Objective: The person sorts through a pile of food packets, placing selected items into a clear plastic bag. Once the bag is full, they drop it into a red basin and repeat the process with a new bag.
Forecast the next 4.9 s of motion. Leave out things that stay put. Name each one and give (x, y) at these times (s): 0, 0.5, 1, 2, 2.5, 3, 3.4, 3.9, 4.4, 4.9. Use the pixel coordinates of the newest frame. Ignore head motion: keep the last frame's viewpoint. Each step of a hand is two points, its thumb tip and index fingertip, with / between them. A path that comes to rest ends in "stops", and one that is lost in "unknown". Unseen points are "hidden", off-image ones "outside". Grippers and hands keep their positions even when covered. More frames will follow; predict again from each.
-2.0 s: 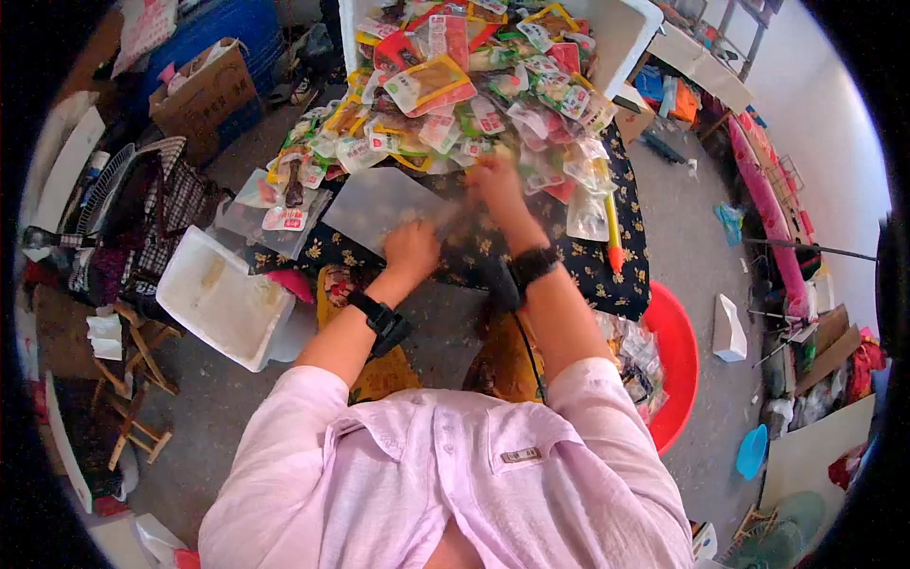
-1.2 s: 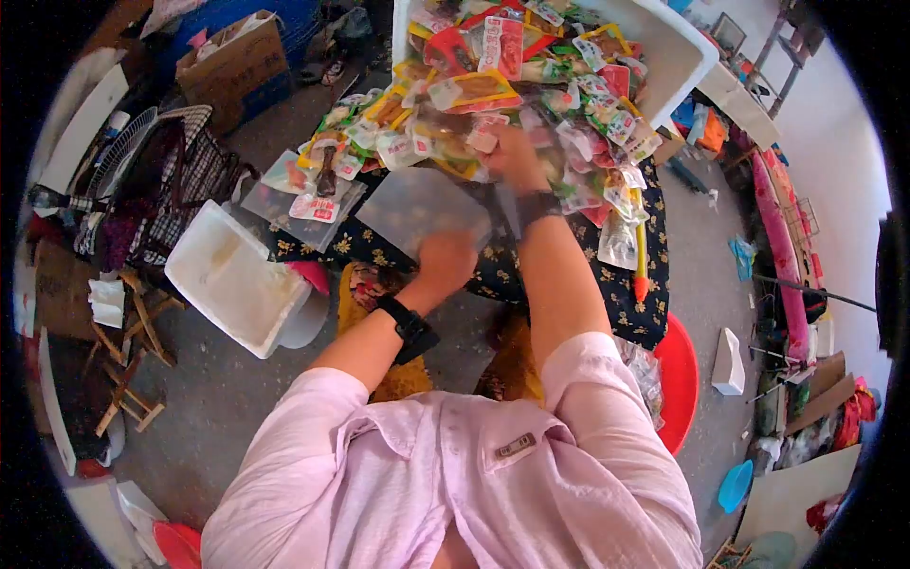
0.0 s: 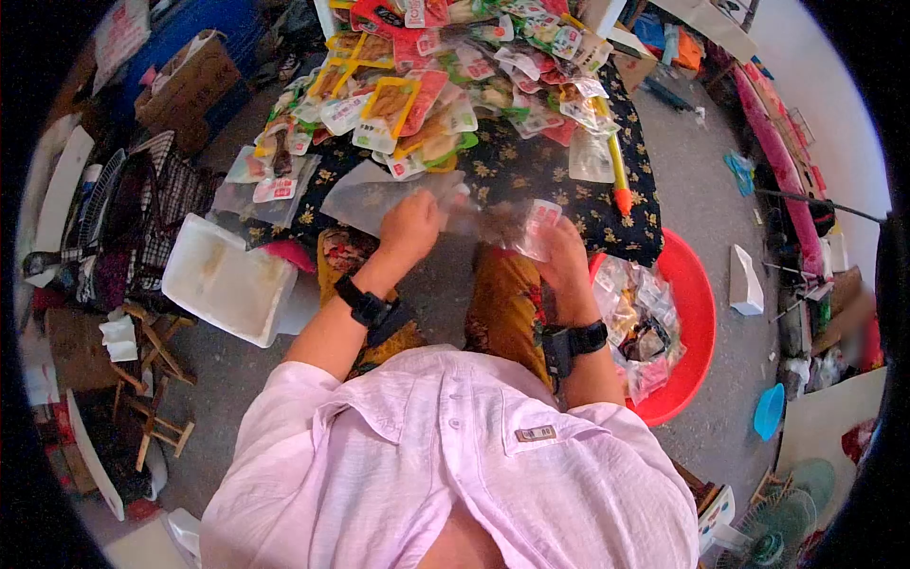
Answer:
clear plastic bag: (387, 198) (406, 204) (479, 194) (522, 185) (522, 185) (522, 185) (522, 185) (521, 182) (523, 184) (532, 201)
dark meat packet with red and white label: (505, 223) (519, 234) (513, 210) (528, 191) (529, 193) (529, 193) (529, 193) (527, 189) (530, 192) hidden
dark meat packet with red and white label: (280, 164) (280, 164) (280, 164) (280, 164) (279, 160) (296, 173) (431, 209) (597, 263) (568, 281) (547, 217)
left hand: (434, 206)/(427, 207) (456, 231)/(446, 231) (526, 228)/(520, 228) (517, 225)/(517, 216) (289, 173)/(264, 163) (279, 174)/(266, 165) (408, 219)/(407, 208) (534, 240)/(530, 221) (533, 237)/(528, 234) (553, 257)/(559, 249)
right hand: (541, 226)/(534, 212) (555, 241)/(545, 227) (548, 224)/(542, 213) (571, 235)/(571, 228) (562, 241)/(562, 235) (555, 248)/(555, 240) (510, 268)/(501, 258) (611, 288)/(611, 278) (590, 288)/(584, 282) (565, 243)/(560, 238)

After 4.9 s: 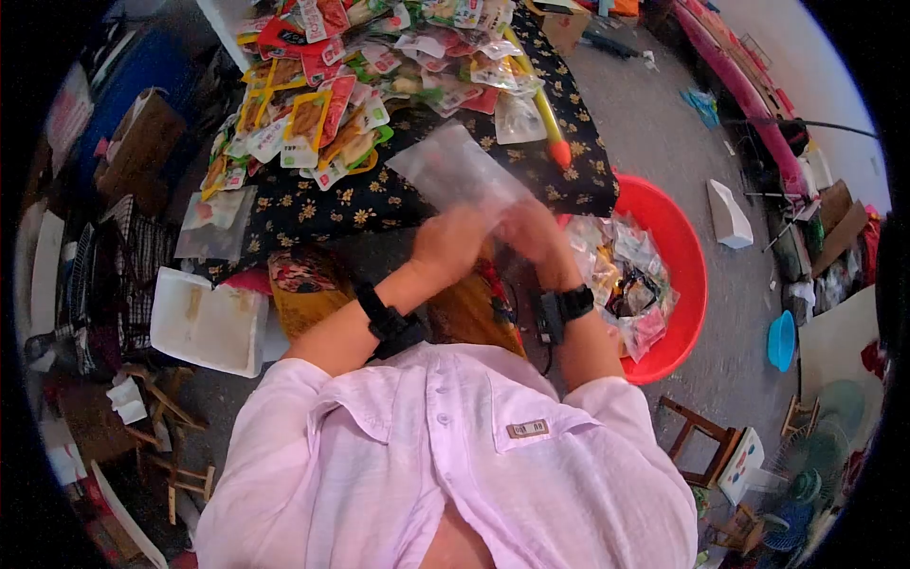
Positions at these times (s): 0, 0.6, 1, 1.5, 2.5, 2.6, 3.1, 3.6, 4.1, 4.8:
clear plastic bag: (458, 176) (457, 177) (463, 189) (603, 222) (626, 309) (621, 307) hidden hidden hidden hidden
dark meat packet with red and white label: (476, 189) (464, 180) (485, 195) (622, 228) hidden hidden hidden hidden hidden hidden
left hand: (480, 228)/(486, 219) (467, 244)/(478, 214) (473, 246)/(492, 230) (468, 284)/(478, 269) (334, 276)/(329, 268) (324, 284)/(318, 278) (311, 281)/(305, 280) (249, 297)/(249, 296) (245, 337)/(239, 337) (207, 329)/(209, 330)
right hand: (500, 211)/(494, 207) (501, 227)/(494, 227) (488, 226)/(483, 210) (634, 268)/(631, 259) (674, 343)/(672, 342) (657, 326)/(654, 327) (506, 240)/(505, 236) (446, 240)/(443, 229) (441, 237)/(437, 229) (442, 239)/(435, 229)

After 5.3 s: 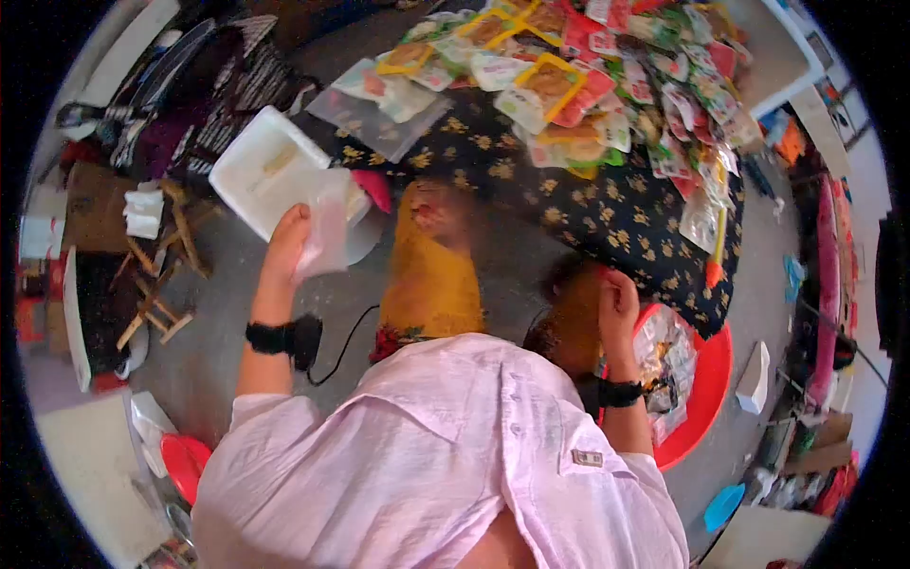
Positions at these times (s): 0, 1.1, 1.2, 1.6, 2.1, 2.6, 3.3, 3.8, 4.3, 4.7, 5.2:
clear plastic bag: (321, 223) (625, 227) (567, 194) (555, 169) (559, 167) (569, 136) (538, 143) (548, 159) (562, 184) (598, 204) (572, 181)
yellow-edged food packet: hidden hidden hidden hidden hidden hidden (608, 141) (668, 224) (636, 233) (604, 211) (551, 183)
left hand: (316, 221)/(323, 215) (483, 143)/(471, 142) (529, 192)/(514, 183) (538, 201)/(526, 189) (530, 192)/(525, 192) (520, 174)/(519, 164) (522, 186)/(523, 170) (533, 191)/(532, 175) (539, 194)/(537, 184) (555, 199)/(554, 191) (545, 200)/(546, 187)
right hand: (604, 287)/(607, 277) (577, 186)/(575, 189) (556, 181)/(555, 183) (552, 173)/(555, 170) (545, 199)/(546, 190) (545, 175)/(544, 178) (617, 131)/(620, 126) (660, 226)/(659, 209) (620, 232)/(619, 218) (580, 210)/(578, 197) (555, 195)/(549, 188)

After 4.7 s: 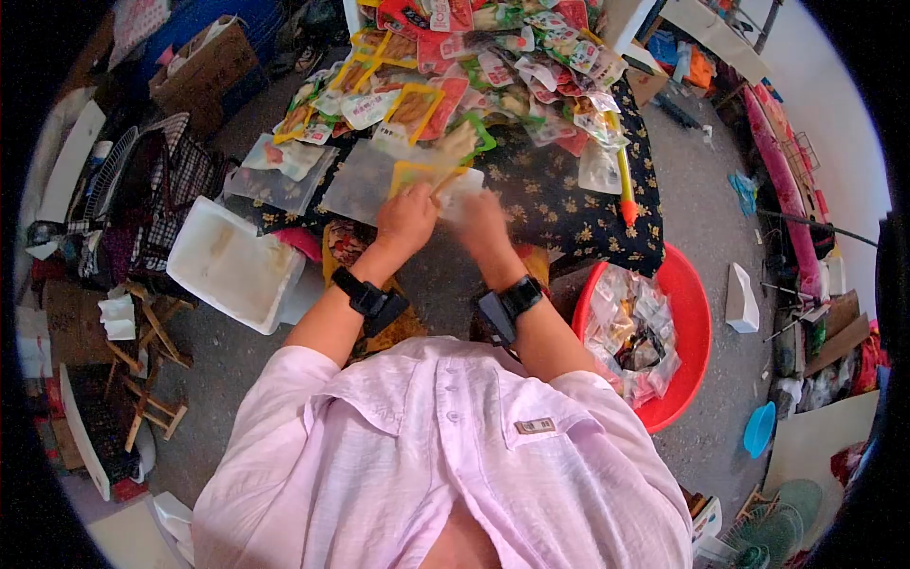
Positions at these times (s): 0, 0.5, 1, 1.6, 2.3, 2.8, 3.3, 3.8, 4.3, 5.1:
clear plastic bag: (380, 184) (374, 177) (396, 173) (396, 173) (396, 173) (396, 173) (396, 173) (374, 187) stops
yellow-edged food packet: (435, 189) (395, 186) (377, 170) (377, 170) (377, 170) (377, 170) (377, 170) (387, 179) (388, 180) (376, 180)
yellow-edged food packet: (407, 117) (407, 117) (407, 117) (415, 103) (403, 83) (448, 159) (450, 219) (483, 223) (462, 216) (384, 187)
left hand: (429, 199)/(429, 193) (426, 203)/(425, 192) (427, 136)/(419, 118) (426, 120)/(412, 86) (418, 86)/(414, 58) (421, 154)/(405, 118) (449, 209)/(443, 190) (410, 215)/(401, 211) (424, 200)/(415, 203) (437, 209)/(432, 205)
right hand: (458, 200)/(454, 189) (437, 196)/(432, 192) (440, 197)/(436, 192) (446, 193)/(443, 190) (445, 196)/(444, 192) (474, 191)/(468, 172) (463, 249)/(463, 221) (515, 225)/(518, 210) (487, 205)/(483, 196) (427, 201)/(422, 205)

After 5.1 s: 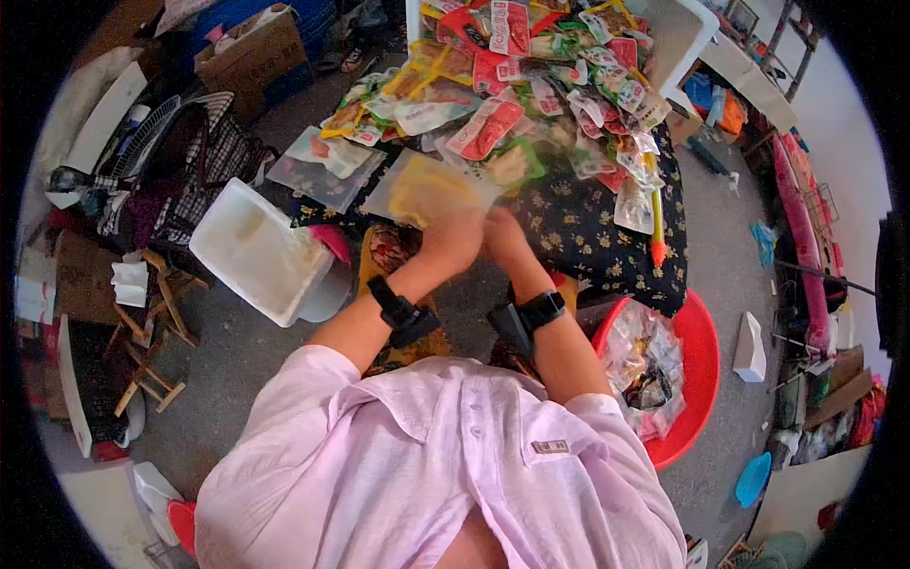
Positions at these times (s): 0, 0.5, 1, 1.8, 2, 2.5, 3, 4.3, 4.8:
clear plastic bag: (429, 196) (432, 193) (433, 194) (459, 211) (459, 211) (459, 211) (448, 200) (460, 217) (477, 227)
yellow-edged food packet: (343, 121) (340, 113) (339, 116) (465, 203) (476, 193) (545, 225) (511, 251) (450, 211) (471, 226)
left hand: (481, 227)/(477, 222) (341, 129)/(343, 118) (342, 121)/(339, 117) (403, 183)/(409, 177) (419, 190)/(428, 177) (482, 252)/(477, 240) (472, 224)/(467, 225) (461, 268)/(466, 250) (442, 207)/(448, 196)
right hand: (472, 218)/(466, 221) (487, 213)/(482, 215) (485, 224)/(480, 220) (518, 238)/(504, 227) (515, 250)/(502, 230) (562, 244)/(555, 236) (537, 251)/(530, 250) (488, 247)/(488, 241) (551, 246)/(560, 227)

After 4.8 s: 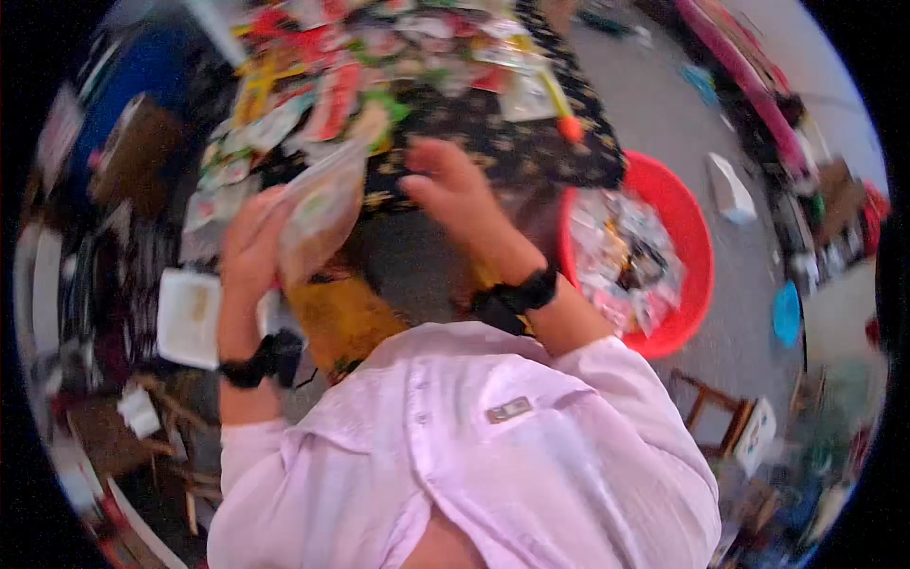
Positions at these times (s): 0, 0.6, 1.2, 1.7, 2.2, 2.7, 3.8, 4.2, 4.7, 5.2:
clear plastic bag: (321, 209) (534, 267) (644, 288) (614, 257) (614, 257) hidden hidden hidden hidden hidden
yellow-edged food packet: (321, 209) (527, 268) hidden hidden hidden hidden hidden hidden hidden hidden
clear plastic bag: hidden hidden hidden hidden hidden hidden (249, 315) (236, 322) (215, 314) (337, 237)
left hand: (281, 211)/(284, 197) (432, 249)/(445, 238) (372, 253)/(374, 249) (335, 262)/(337, 259) (326, 260)/(330, 257) (242, 274)/(243, 270) (252, 335)/(249, 336) (234, 329)/(235, 331) (209, 302)/(217, 291) (266, 226)/(302, 219)
right hand: (410, 183)/(414, 159) (551, 264)/(554, 257) (659, 282)/(662, 283) (642, 264)/(645, 261) (631, 297)/(631, 296) (582, 219)/(581, 217) (479, 217)/(476, 210) (476, 217)/(471, 211) (454, 218)/(453, 204) (398, 202)/(393, 202)

